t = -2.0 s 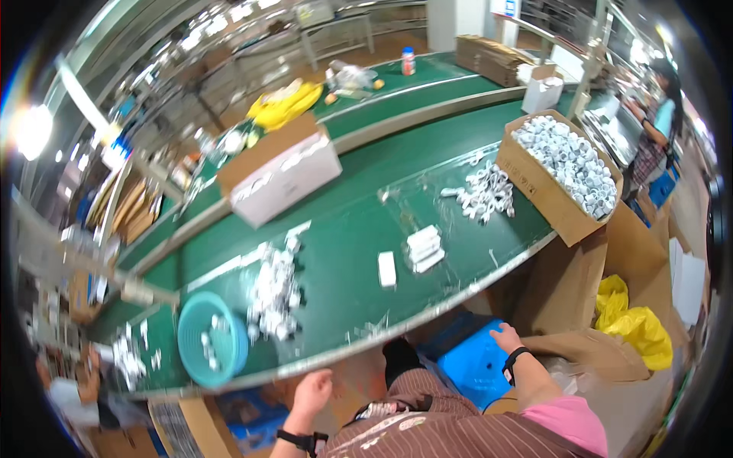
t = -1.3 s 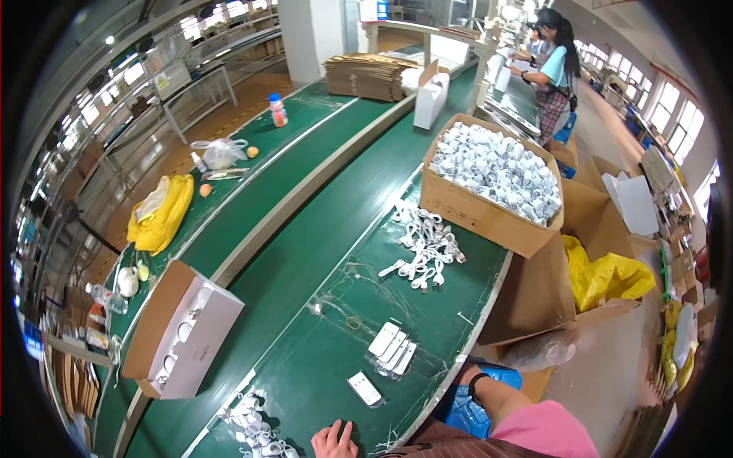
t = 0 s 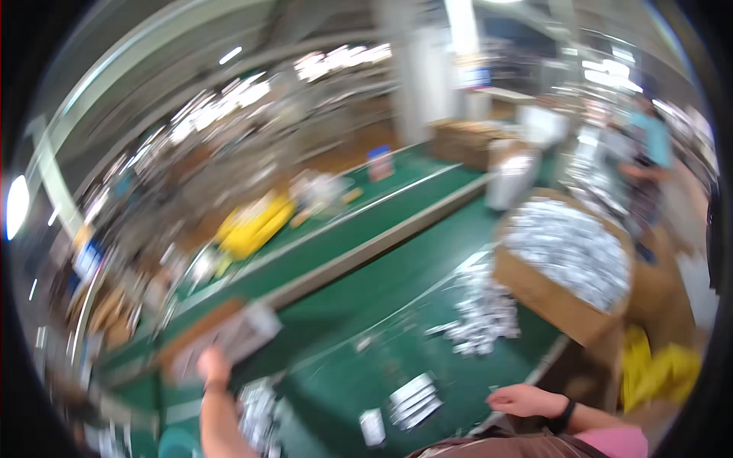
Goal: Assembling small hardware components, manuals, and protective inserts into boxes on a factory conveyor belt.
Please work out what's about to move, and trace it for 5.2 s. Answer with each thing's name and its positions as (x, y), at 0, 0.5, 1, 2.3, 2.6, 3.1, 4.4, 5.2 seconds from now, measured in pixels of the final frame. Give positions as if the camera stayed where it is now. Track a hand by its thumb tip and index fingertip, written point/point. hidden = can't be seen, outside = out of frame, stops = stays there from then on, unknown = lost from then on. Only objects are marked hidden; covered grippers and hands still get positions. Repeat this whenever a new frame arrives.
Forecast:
long white box with brown flap: (220, 340) (259, 327) (337, 356) (338, 366) stops
handful of white hook caps: hidden hidden (274, 453) (271, 440) (287, 444) (353, 430) (332, 381) (342, 371)
left hand: (221, 353)/(222, 354) (242, 341)/(241, 340) (349, 375)/(353, 372) (282, 439)/(265, 433) (296, 438)/(293, 433) (361, 435)/(342, 417) (305, 403)/(285, 379) outside
right hand: (493, 408)/(489, 403) (501, 405)/(494, 399) (484, 385)/(475, 378) (440, 406)/(433, 403) (416, 421)/(404, 415) (358, 420)/(353, 410) (341, 375)/(333, 359) (380, 434)/(355, 425)

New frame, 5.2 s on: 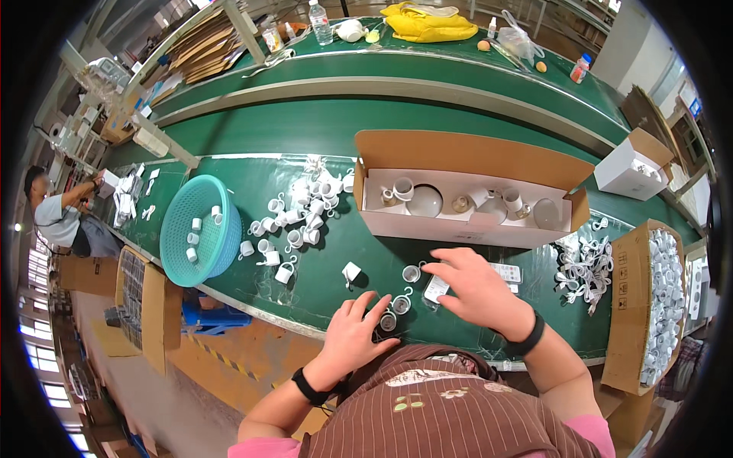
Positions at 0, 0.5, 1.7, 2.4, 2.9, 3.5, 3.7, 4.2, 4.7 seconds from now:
few white hook caps: (396, 307) (386, 301) (436, 212) stops
bunch of coiled white cables: hidden hidden hidden (566, 256) (566, 256) (566, 256) (566, 256) (568, 257) (549, 251)
left hand: (392, 340)/(387, 298) (383, 314)/(379, 296) (394, 223)/(397, 183) (343, 270)/(333, 248) (322, 284)/(315, 260) (320, 281)/(320, 261) (323, 282)/(324, 263) (322, 290)/(323, 276) (321, 291)/(323, 275)
right hand: (443, 294)/(433, 266) (405, 304)/(399, 290) (539, 203)/(540, 184) (462, 309)/(450, 285) (558, 275)/(555, 254) (575, 262)/(571, 259) (575, 255)/(574, 250) (566, 268)/(569, 257) (551, 260)/(553, 249)

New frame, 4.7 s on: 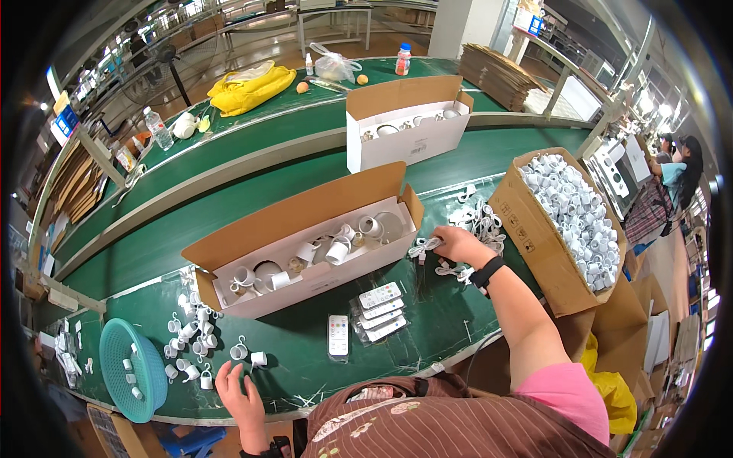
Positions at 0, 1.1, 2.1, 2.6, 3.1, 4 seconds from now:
bunch of coiled white cables: (425, 246) (441, 229) (357, 222) (284, 260) (358, 243) (363, 243)
left hand: (245, 381)/(238, 367) (241, 363)/(234, 347) (262, 284)/(260, 275) (268, 284)/(266, 273) (296, 290)/(287, 266) (343, 351)/(330, 329)
right hand: (437, 250)/(434, 239) (449, 234)/(443, 221) (379, 217)/(363, 208) (302, 250)/(291, 231) (375, 230)/(372, 230) (382, 246)/(380, 238)

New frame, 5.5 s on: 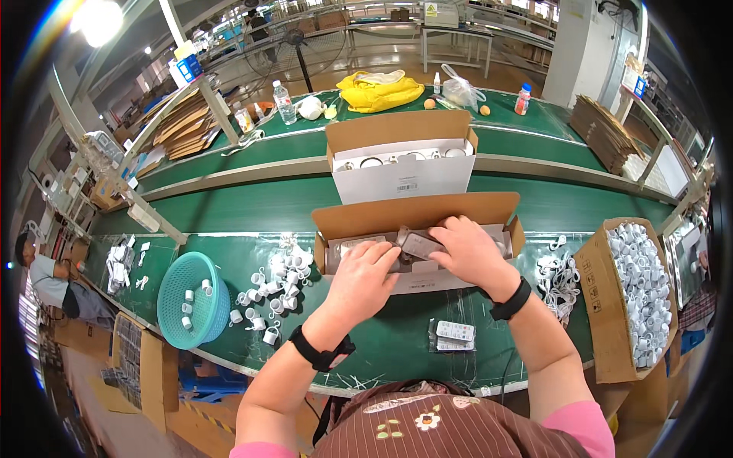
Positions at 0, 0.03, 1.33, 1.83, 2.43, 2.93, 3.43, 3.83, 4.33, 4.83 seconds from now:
long white box with brown flap: (417, 243) (417, 243) (448, 221) (499, 190) (465, 182) (344, 165) (286, 171) stops
long white box with brown flap: (402, 158) (402, 158) (402, 158) (363, 166) (285, 177) (235, 198) (370, 206) (412, 237) (417, 242) (417, 242)
bunch of coiled white cables: (559, 307) (559, 307) (559, 307) (559, 307) (559, 307) (559, 307) (559, 307) (530, 307) (522, 306) (423, 242)
white remote in clear sleeve: (357, 246) (357, 248) (398, 220) (398, 220) (398, 220) hidden hidden hidden hidden hidden
pair of white remotes in clear sleeves: (421, 245) (421, 246) (451, 216) (451, 216) (451, 216) hidden hidden hidden hidden hidden
left hand: (392, 276)/(395, 250) (393, 276)/(396, 250) (357, 228)/(357, 226) (357, 186)/(346, 171) (254, 203)/(249, 199) (187, 231)/(184, 229) (299, 248)/(292, 245) (357, 273)/(357, 265) (339, 305)/(342, 287) (385, 268)/(381, 245)
right hand: (437, 253)/(434, 236) (436, 253)/(433, 236) (537, 219)/(536, 213) (573, 195)/(571, 206) (532, 171)/(528, 179) (420, 146)/(416, 150) (547, 281)/(552, 265) (532, 323)/(532, 305) (524, 316)/(527, 307) (439, 262)/(441, 252)

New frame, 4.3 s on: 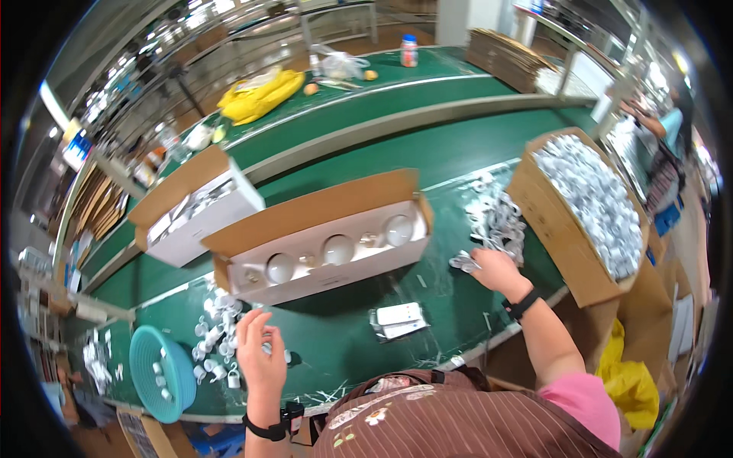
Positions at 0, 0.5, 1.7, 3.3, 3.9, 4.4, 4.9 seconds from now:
bunch of coiled white cables: (465, 262) (319, 247) (326, 257) stops
pair of white hook caps: (273, 354) (273, 354) (273, 354) (299, 288) (342, 245) stops
left hand: (274, 331)/(269, 313) (295, 282)/(284, 260) (297, 290)/(296, 275) (309, 297)/(287, 287) (229, 359)/(214, 355) (251, 366)/(210, 359) (233, 360)/(217, 355)
right hand: (475, 268)/(475, 258) (347, 257)/(346, 244) (351, 249)/(350, 241) (458, 253)/(452, 250) (461, 251)/(457, 249) (440, 245)/(437, 245) (445, 250)/(442, 250)

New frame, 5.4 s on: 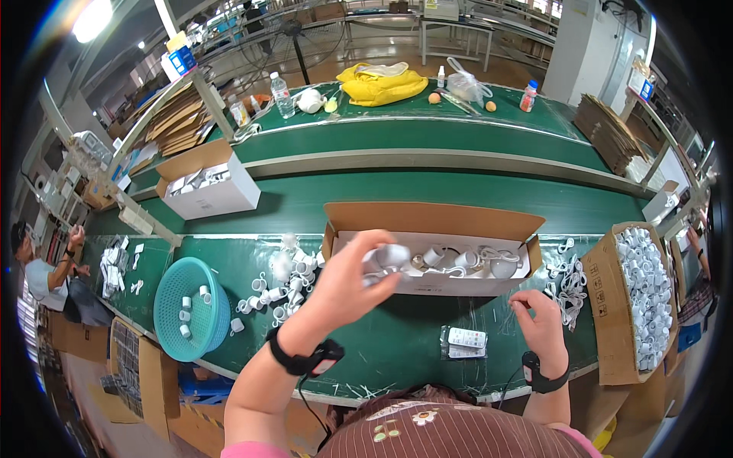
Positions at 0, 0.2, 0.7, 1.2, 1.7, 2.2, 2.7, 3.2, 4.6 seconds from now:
pair of white remotes in clear sleeves: (465, 342) (465, 342) (465, 342) (465, 342) (465, 342) (465, 342) (465, 342) (465, 342) (458, 284)
few white hook caps: (387, 259) (426, 244) (375, 255) (399, 243) (395, 256) (395, 256) (395, 256) (395, 256) hidden
single white hook cap: (237, 325) (237, 325) (237, 325) (237, 325) (237, 325) (293, 310) (389, 278) (493, 266) hidden
left hand: (393, 274)/(390, 242) (420, 262)/(427, 233) (362, 266)/(390, 226) (398, 255)/(414, 221) (282, 265)/(285, 255) (250, 327)/(239, 320) (402, 289)/(388, 264) (456, 298)/(459, 272) (329, 332)/(329, 323)
right hand: (518, 304)/(516, 300) (524, 308)/(524, 305) (525, 307)/(525, 303) (524, 307)/(522, 302) (537, 305)/(535, 304) (513, 301)/(513, 297) (525, 311)/(525, 307) (543, 319)/(541, 316) (463, 291)/(453, 276)

